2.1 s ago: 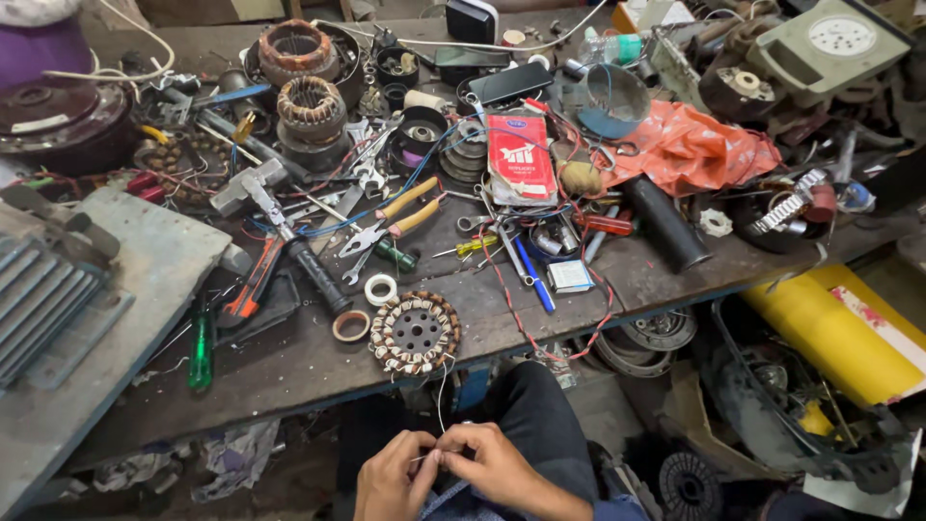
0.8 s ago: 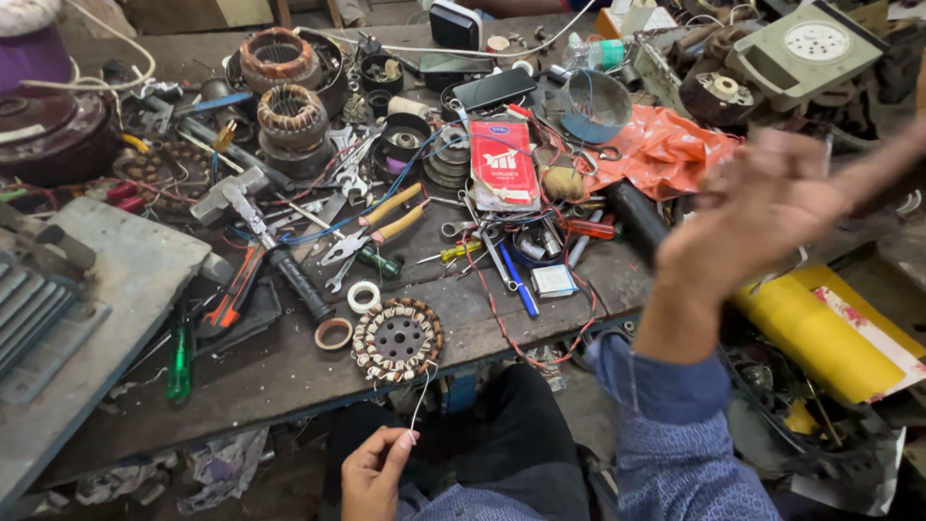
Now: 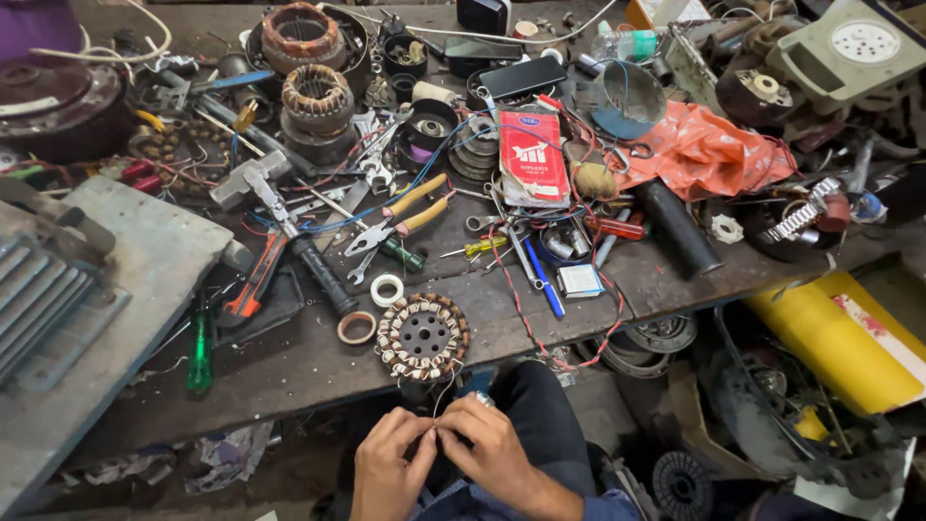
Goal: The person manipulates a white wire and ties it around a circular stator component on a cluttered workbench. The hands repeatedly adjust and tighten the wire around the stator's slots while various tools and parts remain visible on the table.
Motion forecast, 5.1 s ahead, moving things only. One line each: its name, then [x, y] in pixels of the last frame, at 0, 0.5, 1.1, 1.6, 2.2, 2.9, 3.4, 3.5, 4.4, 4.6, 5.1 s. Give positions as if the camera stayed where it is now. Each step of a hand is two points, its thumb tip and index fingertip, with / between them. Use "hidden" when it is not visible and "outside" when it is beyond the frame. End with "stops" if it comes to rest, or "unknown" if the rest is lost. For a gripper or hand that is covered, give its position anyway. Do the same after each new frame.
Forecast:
thin white wire: [435, 412] [449, 418] [449, 410] [456, 385] [445, 391] [446, 399] [443, 400] [441, 399] [446, 390] stops
left hand: [432, 430]/[430, 422] [450, 431]/[448, 423] [449, 434]/[446, 430] [444, 381]/[451, 385] [439, 413]/[435, 406] [442, 420]/[440, 417] [443, 429]/[440, 422] [443, 429]/[438, 423] [440, 419]/[439, 407] [449, 410]/[443, 398] [448, 409]/[444, 397]
right hand: [440, 433]/[440, 423] [456, 420]/[459, 414] [458, 445]/[459, 437] [464, 382]/[467, 370] [451, 412]/[455, 400] [453, 429]/[457, 418] [452, 433]/[454, 422] [453, 429]/[454, 420] [453, 407]/[454, 395] [455, 400]/[458, 388] [453, 407]/[460, 396]

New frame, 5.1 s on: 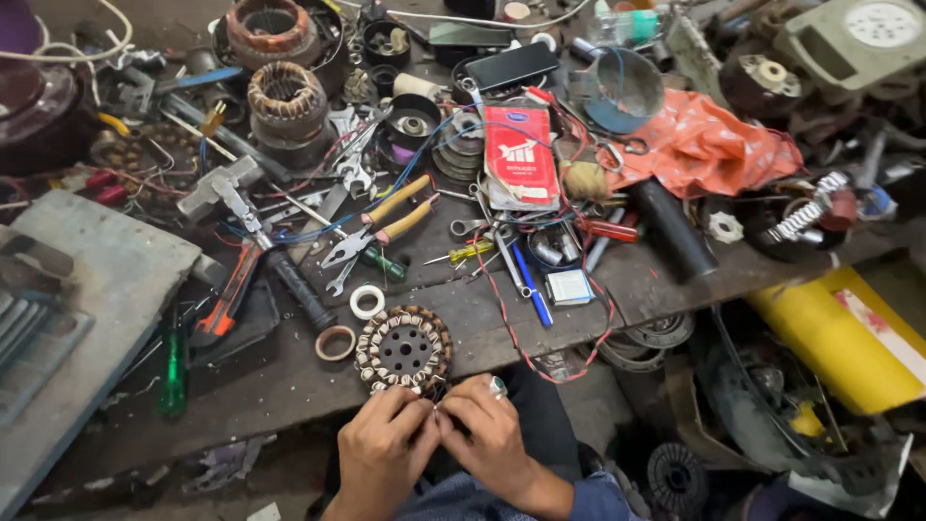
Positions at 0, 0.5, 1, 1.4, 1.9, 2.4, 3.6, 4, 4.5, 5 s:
left hand: [435, 426]/[431, 415] [430, 431]/[425, 422] [425, 410]/[424, 406] [426, 414]/[424, 413] [423, 417]/[420, 416] [422, 422]/[420, 423] [415, 415]/[414, 416] [414, 415]/[413, 418] [417, 414]/[418, 418] [424, 418]/[420, 420]
right hand: [441, 422]/[446, 412] [440, 421]/[444, 419] [443, 403]/[448, 403] [440, 407]/[445, 403] [433, 417]/[437, 413] [431, 418]/[437, 414] [429, 414]/[427, 410] [425, 415]/[426, 410] [427, 415]/[429, 411] [433, 419]/[436, 414]

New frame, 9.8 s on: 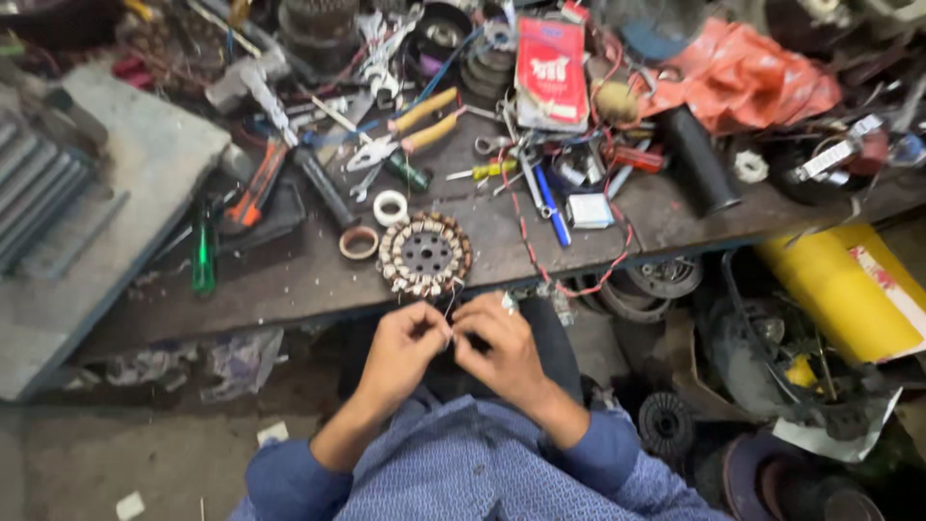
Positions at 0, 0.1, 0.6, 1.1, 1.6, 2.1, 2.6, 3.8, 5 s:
left hand: [446, 329]/[448, 334] [450, 336]/[451, 339] [469, 352]/[466, 349] [460, 358]/[456, 352] [456, 361]/[452, 359] [456, 330]/[456, 324] [452, 316]/[451, 307] [451, 365]/[441, 359] [449, 359]/[443, 352]
right hand: [457, 337]/[461, 327] [462, 340]/[466, 332] [475, 350]/[479, 345] [461, 366]/[464, 349] [468, 361]/[472, 356] [464, 327]/[469, 323] [464, 315]/[470, 313] [457, 359]/[463, 351] [455, 358]/[459, 346]

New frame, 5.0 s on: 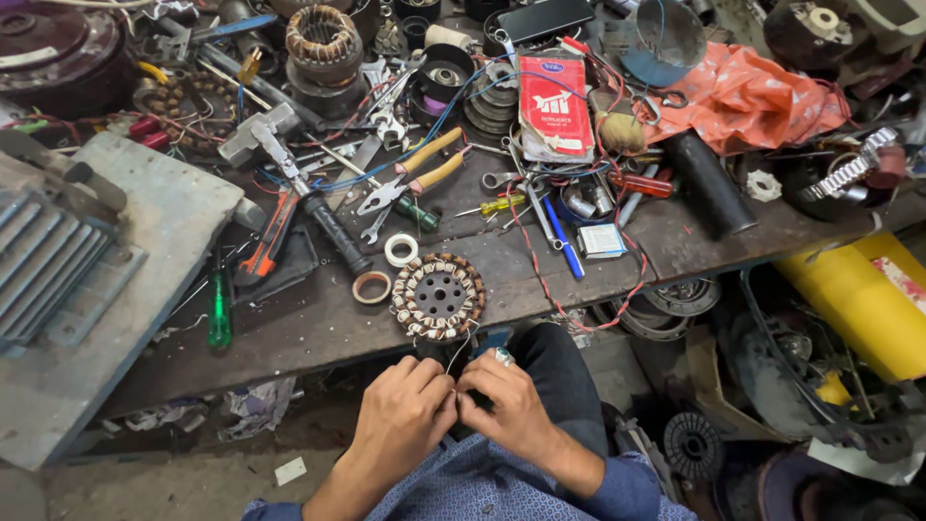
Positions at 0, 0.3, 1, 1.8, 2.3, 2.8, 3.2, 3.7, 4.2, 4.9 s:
thin white wire: [453, 362] [449, 365] [448, 382] [462, 369] [460, 352] [468, 352] [470, 346] [476, 349] [467, 344] [475, 354]
left hand: [454, 404]/[447, 398] [444, 408]/[437, 400] [464, 501]/[469, 488] [460, 383]/[455, 378] [453, 351]/[452, 352] [461, 359]/[458, 355] [462, 350]/[462, 333] [463, 358]/[462, 343] [456, 353]/[456, 340] [467, 359]/[469, 346]
right hand: [460, 401]/[463, 389] [450, 403]/[451, 390] [454, 405]/[458, 400] [466, 382]/[473, 374] [474, 354]/[480, 343] [473, 357]/[479, 350] [477, 347]/[482, 344] stops

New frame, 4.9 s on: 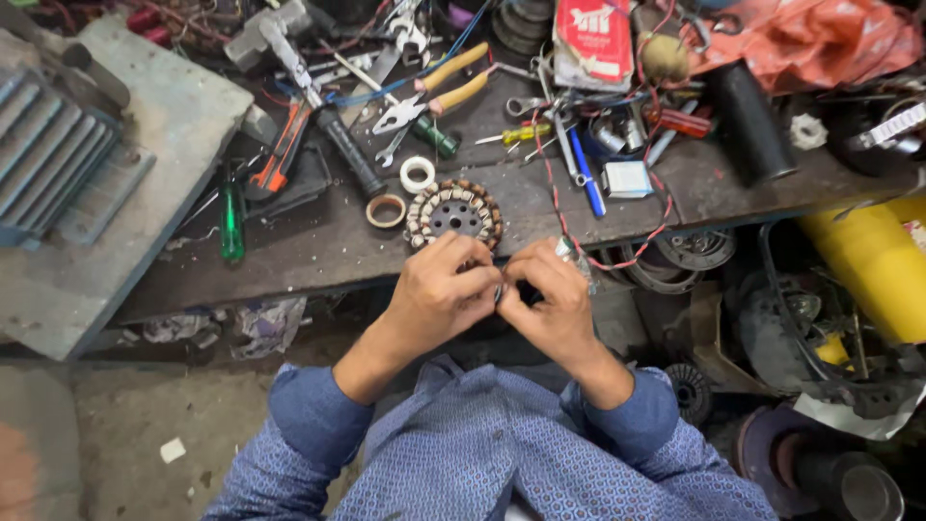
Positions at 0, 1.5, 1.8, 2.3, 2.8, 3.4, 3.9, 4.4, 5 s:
thin white wire: [499, 287] [482, 277] [499, 313] [490, 292] [485, 277] [486, 271] [480, 269] [474, 260] [481, 259]
left hand: [491, 291]/[494, 278] [503, 330]/[508, 320] [496, 317]/[501, 305] [481, 299]/[477, 292] [473, 284]/[473, 271] [476, 281]/[473, 270] [471, 273]/[466, 264] [463, 264]/[460, 257] [469, 267]/[465, 255]
right hand: [508, 283]/[511, 275] [511, 319]/[510, 321] [508, 308]/[507, 312] [499, 289]/[497, 293] [494, 274]/[494, 274] [495, 271]/[492, 271] [491, 269]/[494, 256] [483, 263]/[485, 256] [490, 258]/[492, 258]

